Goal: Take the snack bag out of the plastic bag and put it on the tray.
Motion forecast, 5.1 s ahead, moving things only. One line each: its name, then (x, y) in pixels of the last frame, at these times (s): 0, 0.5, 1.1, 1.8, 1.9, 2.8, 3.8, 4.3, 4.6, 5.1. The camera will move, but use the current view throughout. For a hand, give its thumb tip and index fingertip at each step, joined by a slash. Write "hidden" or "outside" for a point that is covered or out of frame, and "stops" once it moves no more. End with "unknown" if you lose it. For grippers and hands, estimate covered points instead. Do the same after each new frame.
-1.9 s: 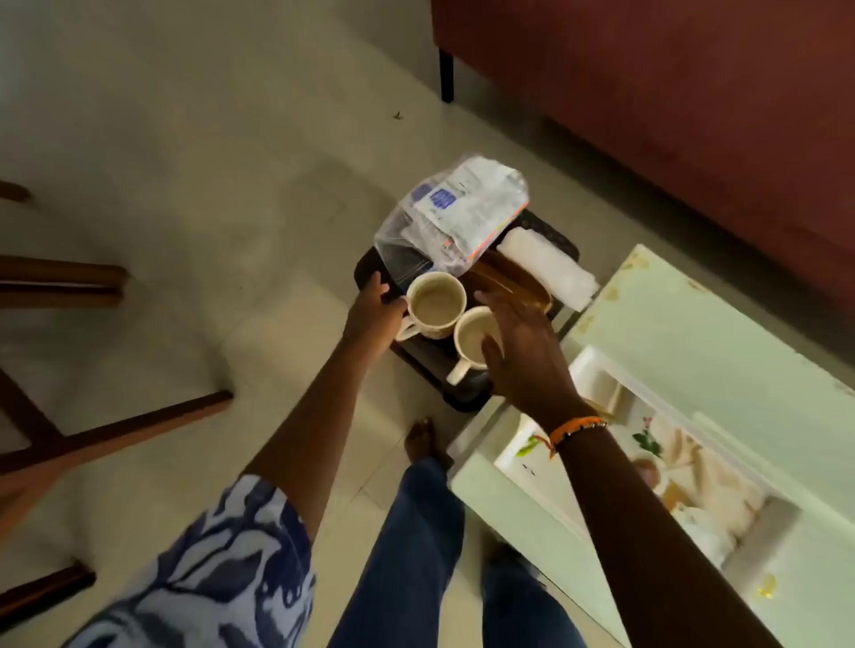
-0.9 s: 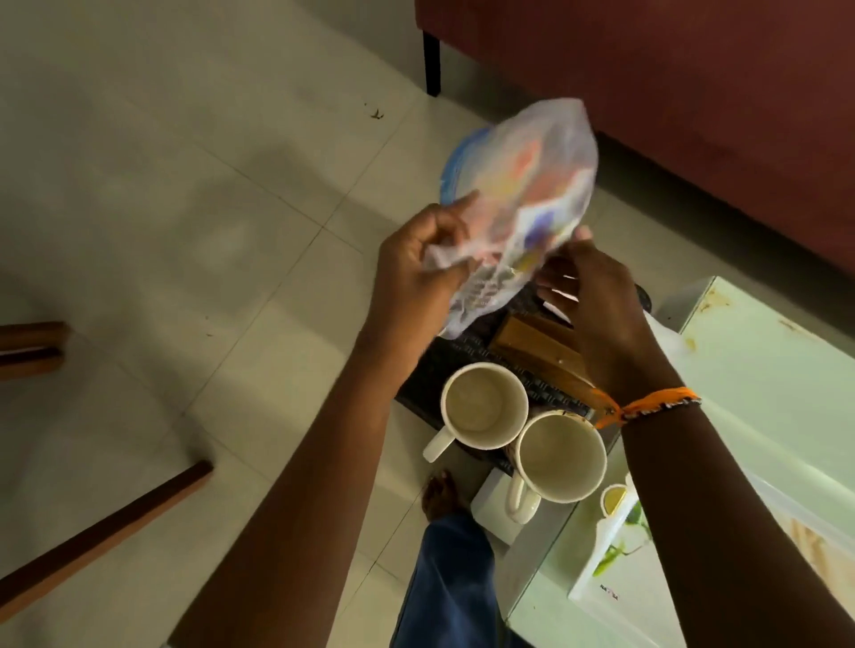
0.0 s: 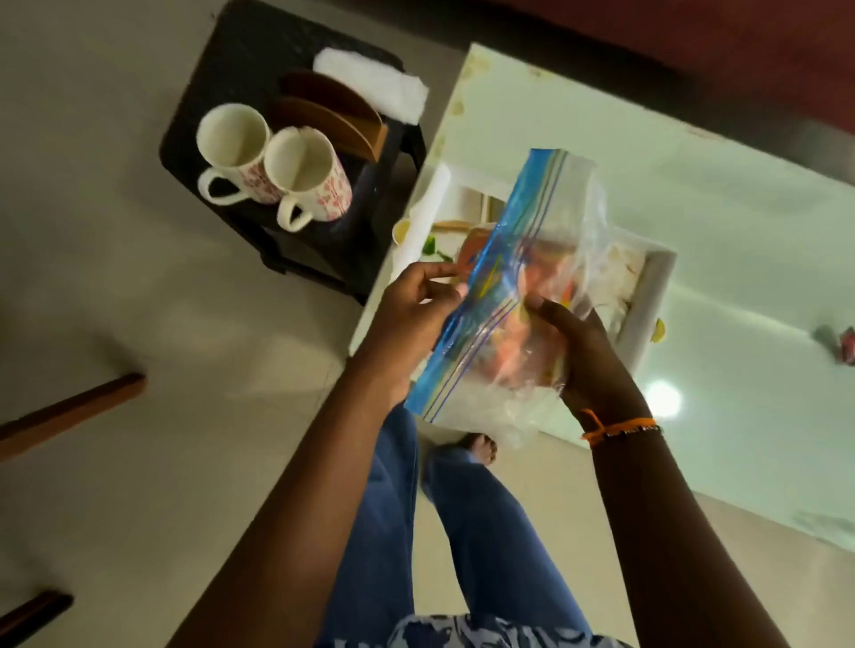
clear zip bag with blue seal: (514, 297) (488, 349) (405, 367) (412, 392) (431, 391) (559, 377) (511, 383) (504, 381) (511, 356) (557, 349)
orange Kurkure snack packet: hidden hidden hidden hidden hidden (703, 360) (627, 367) stops
orange Kurkure snack packet: hidden hidden hidden hidden hidden hidden hidden hidden (597, 354) (697, 289)
left hand: (464, 290)/(468, 273) (504, 338)/(497, 307) (384, 354)/(369, 316) (395, 362)/(383, 312) (416, 359)/(408, 310) (552, 378)/(535, 310) (468, 380)/(434, 316) (495, 369)/(473, 302) (536, 358)/(504, 290) (555, 353)/(529, 290)
right hand: (528, 299)/(522, 281) (504, 298)/(494, 293) (429, 326)/(412, 310) (383, 344)/(364, 360) (398, 351)/(389, 371) (727, 412)/(730, 378) (465, 343)/(462, 336) (477, 342)/(479, 351) (642, 357)/(651, 352) (706, 321)/(726, 328)

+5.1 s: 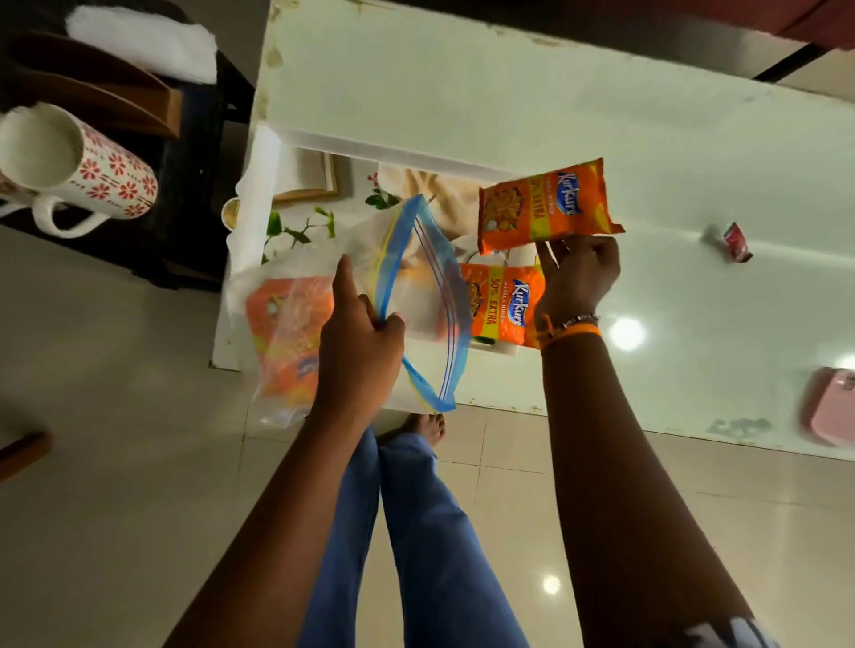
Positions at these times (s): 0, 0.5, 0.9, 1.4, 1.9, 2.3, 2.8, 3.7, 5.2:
clear zip bag with blue seal: (354, 307) (349, 307) (321, 337) (256, 382) (241, 359) (274, 321) (331, 318) (317, 320) (167, 388)
orange Kurkure snack packet: (545, 207) (517, 233) stops
orange Kurkure snack packet: hidden hidden hidden hidden hidden (420, 288) (456, 155) (402, 183) (406, 163)
left hand: (390, 312)/(345, 246) (382, 319)/(336, 251) (304, 364)/(256, 279) (210, 407)/(143, 329) (201, 362)/(192, 294) (333, 302)/(302, 239) (335, 303)/(327, 246) (292, 317)/(291, 265) (143, 420)/(118, 360)
right hand: (560, 242)/(573, 243) (521, 268)/(523, 270) (316, 326)/(313, 310) (298, 328)/(310, 297) (233, 321)/(220, 325) (434, 242)/(424, 228) (489, 147)/(485, 126) (407, 158)/(402, 133) unknown

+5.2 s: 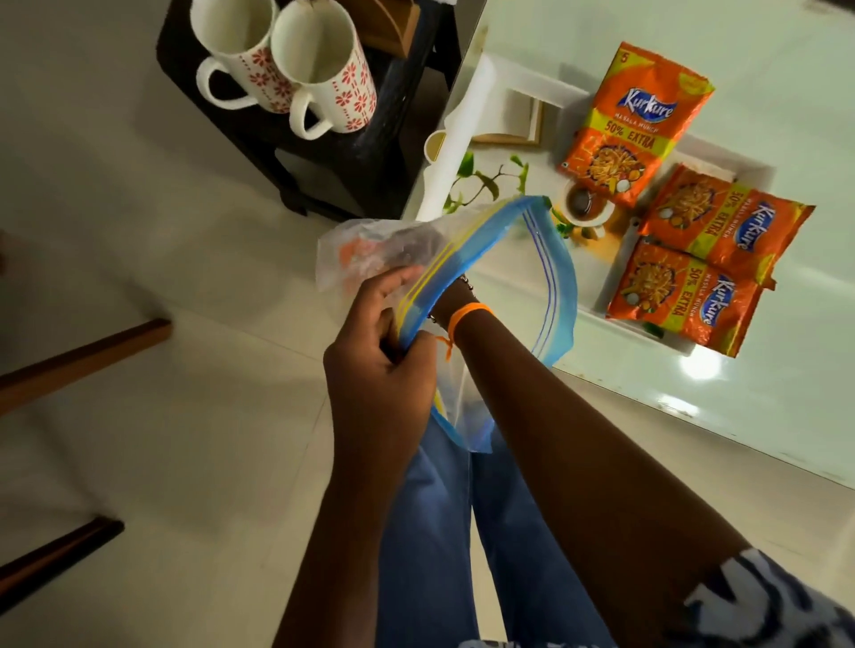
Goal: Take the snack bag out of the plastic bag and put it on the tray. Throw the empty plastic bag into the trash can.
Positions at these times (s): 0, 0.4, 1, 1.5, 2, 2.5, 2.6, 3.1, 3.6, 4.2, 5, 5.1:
clear zip bag with blue seal: (454, 301) (436, 264) (449, 266) (445, 276) (469, 269) (550, 303) (546, 302) (640, 284) (845, 253) (791, 287) outside outside
orange Kurkure snack packet: hidden (512, 253) (579, 251) (574, 274) stops
left hand: (422, 326)/(421, 263) (450, 302)/(434, 241) (435, 305)/(424, 251) (436, 309)/(410, 255) (518, 301)/(457, 254) (472, 270)/(482, 277) (475, 268)/(491, 276) (556, 299)/(587, 205) (710, 175)/(652, 225) (757, 281)/(800, 257) outside outside

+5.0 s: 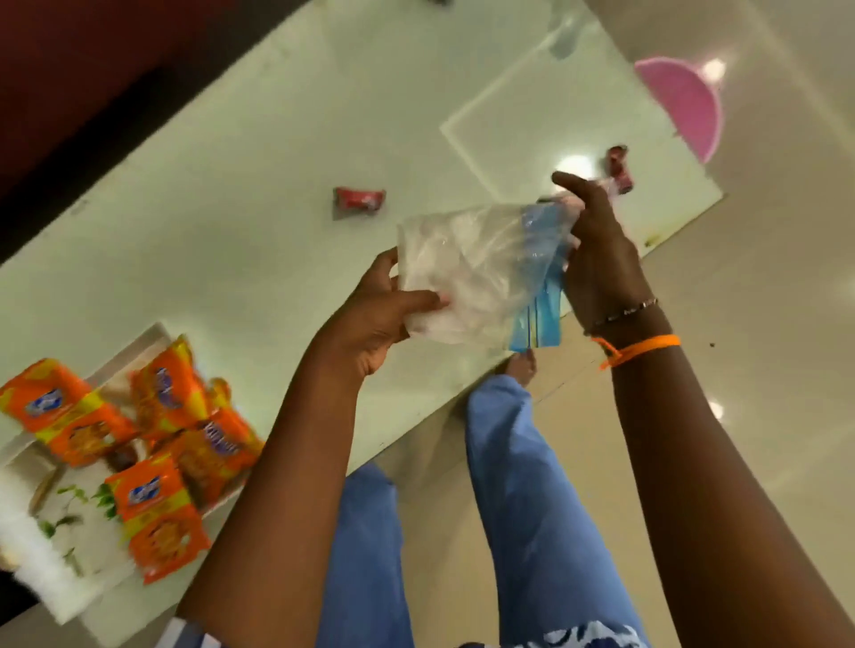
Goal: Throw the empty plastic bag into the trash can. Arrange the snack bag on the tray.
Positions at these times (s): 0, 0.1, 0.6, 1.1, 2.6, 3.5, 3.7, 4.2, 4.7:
clear zip bag with blue seal: (484, 274) (557, 223) (804, 79) (672, 111) hidden hidden hidden hidden hidden
orange Kurkure snack packet: (218, 450) (218, 450) (218, 450) (218, 450) (218, 450) (218, 450) (218, 450) (241, 420) (260, 406)
orange Kurkure snack packet: (171, 391) (171, 391) (171, 391) (171, 391) (171, 391) (175, 350) stops
orange Kurkure snack packet: (158, 514) (158, 514) (158, 514) (158, 514) (158, 514) (174, 512) (177, 515) (169, 537) (144, 543)
left hand: (450, 295)/(425, 255) (521, 254)/(492, 209) (734, 82)/(717, 56) (694, 58)/(723, 50) (123, 604)/(119, 591) (185, 476)/(172, 442) (186, 480)/(175, 447) (194, 501)/(168, 464) (102, 453)/(77, 434)
right hand: (549, 213)/(529, 190) (651, 175)/(609, 172) (832, 93)/outside (693, 114)/(715, 93) (161, 549)/(156, 549) (176, 388)/(149, 373) (166, 441)/(152, 424) (209, 457)/(196, 439) (133, 439)/(111, 405)

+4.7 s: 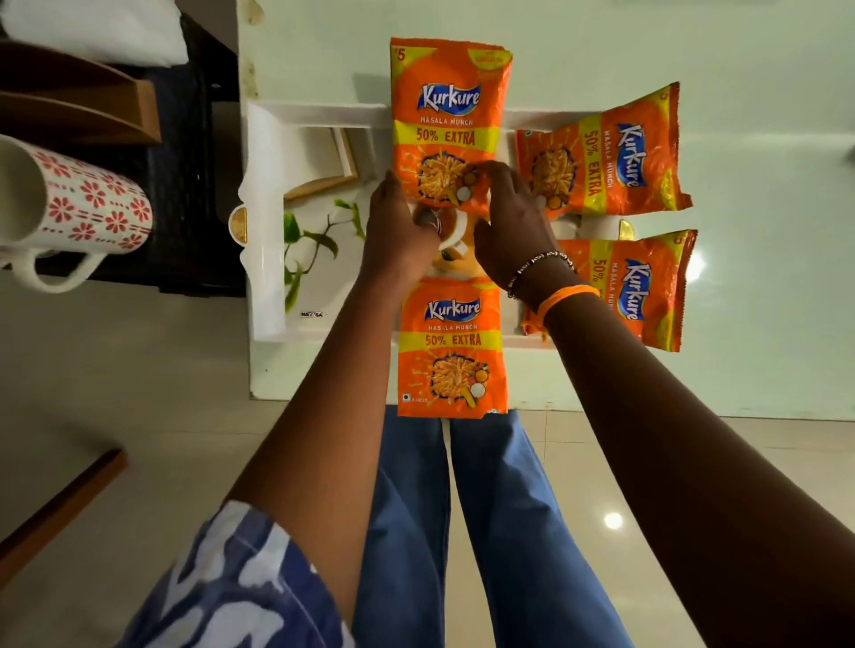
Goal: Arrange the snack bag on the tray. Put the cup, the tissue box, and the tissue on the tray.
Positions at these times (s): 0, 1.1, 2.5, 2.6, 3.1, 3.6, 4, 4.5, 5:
orange Kurkure snack packet: (448, 127) (477, 126) stops
white mug with red flowers: outside outside (225, 285) (252, 281) (289, 295) stops
chipped white mug with red flowers: (67, 203) (67, 203) (353, 293) (379, 288) (389, 299) (369, 302) stops
wooden tissue holder: (77, 100) (77, 100) (77, 100) (77, 100) (77, 100) (77, 100) (84, 102) (127, 143) (348, 212)
left hand: (435, 207)/(405, 164) (116, 286)/(111, 260) (203, 327)/(203, 363) (230, 325)/(236, 358) (273, 338)/(282, 365) (193, 316)/(208, 301) (12, 203)/(12, 176) (78, 254)/(79, 211) (221, 253)/(233, 209)
right hand: (484, 219)/(482, 163) (192, 226)/(167, 224) (351, 348)/(327, 357) (371, 346)/(352, 352) (378, 349)/(368, 355) (299, 299)/(324, 310) (62, 117)/(31, 25) (91, 160)/(77, 87) (341, 236)/(345, 175)

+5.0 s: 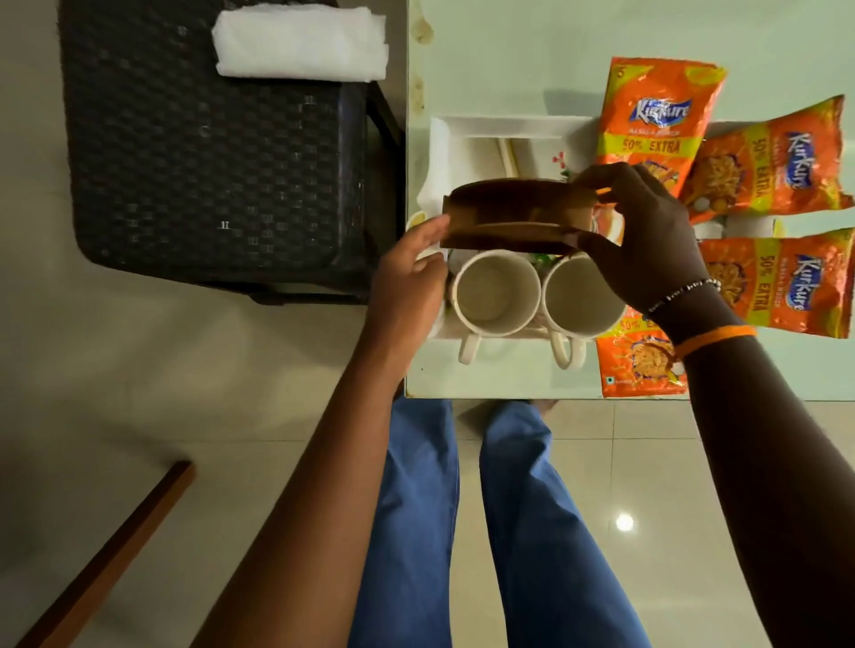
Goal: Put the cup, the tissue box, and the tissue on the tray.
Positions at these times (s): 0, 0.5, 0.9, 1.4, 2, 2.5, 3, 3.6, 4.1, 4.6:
orange Kurkure snack packet: (641, 341) (641, 341) (641, 341) (641, 341) (641, 341) (641, 341) (642, 324) (626, 324) stops
wooden tissue holder: (518, 216) (521, 228) (507, 236) stops
folded white tissues: (301, 43) (301, 43) (301, 43) (310, 48) (526, 212) (525, 228) (508, 225) stops
white printed serving tray: (594, 230) (594, 230) (594, 230) (594, 230) (594, 230) (594, 230) (594, 230) (594, 230) (598, 233) (677, 223)
left hand: (446, 254)/(450, 214) (468, 251)/(474, 231) (334, 192)/(349, 172) (267, 145)/(285, 131) (437, 216)/(444, 164) (465, 211)/(464, 182) (589, 299)/(615, 300) (444, 360)/(442, 343) (451, 334)/(427, 308) (501, 337)/(488, 311)
right hand: (568, 237)/(577, 180) (567, 246)/(573, 197) (407, 127)/(411, 120) (335, 32)/(359, 40) (565, 203)/(568, 176) (622, 233)/(612, 206) (601, 342)/(617, 286) (733, 356)/(742, 338) (730, 345)/(738, 320) (804, 342)/(841, 319)

